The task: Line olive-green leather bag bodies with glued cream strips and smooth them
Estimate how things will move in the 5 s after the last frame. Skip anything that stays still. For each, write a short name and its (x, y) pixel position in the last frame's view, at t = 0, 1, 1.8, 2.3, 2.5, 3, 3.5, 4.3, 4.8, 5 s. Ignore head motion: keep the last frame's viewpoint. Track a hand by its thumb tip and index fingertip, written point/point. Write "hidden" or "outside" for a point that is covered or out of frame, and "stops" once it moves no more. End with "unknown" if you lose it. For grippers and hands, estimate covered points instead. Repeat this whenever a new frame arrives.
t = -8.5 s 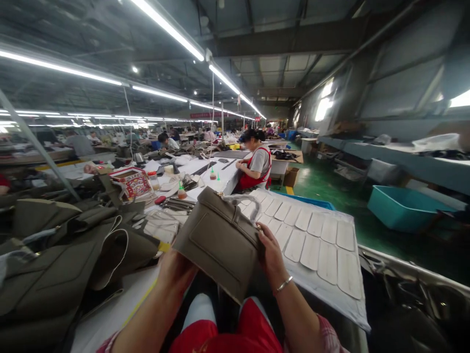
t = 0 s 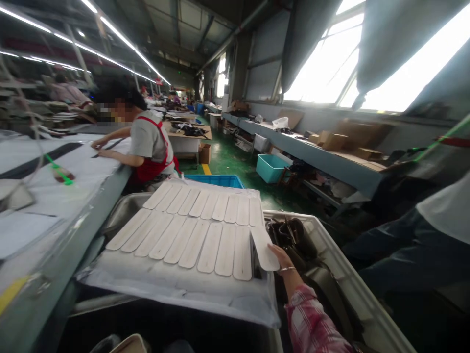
cream strip with rounded ends: (264, 248) (115, 297) outside outside outside outside outside outside outside outside
right hand: (263, 244)/(262, 247) (145, 302)/(138, 273) outside/(10, 352) outside/(31, 351) outside outside outside outside outside outside

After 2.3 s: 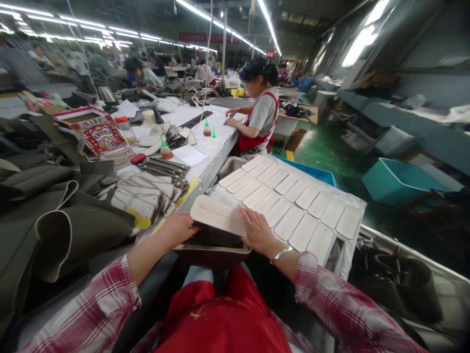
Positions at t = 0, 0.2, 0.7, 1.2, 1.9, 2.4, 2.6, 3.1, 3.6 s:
cream strip with rounded ends: (220, 216) (212, 226) (204, 239) (209, 224) (203, 240) (203, 240) (213, 239) stops
right hand: (241, 235)/(238, 206) (237, 240)/(230, 213) (225, 252)/(214, 226) (232, 241)/(221, 217) (228, 253)/(215, 231) (229, 255)/(214, 233) (226, 241)/(219, 221) (246, 246)/(243, 242) (247, 242)/(242, 236)

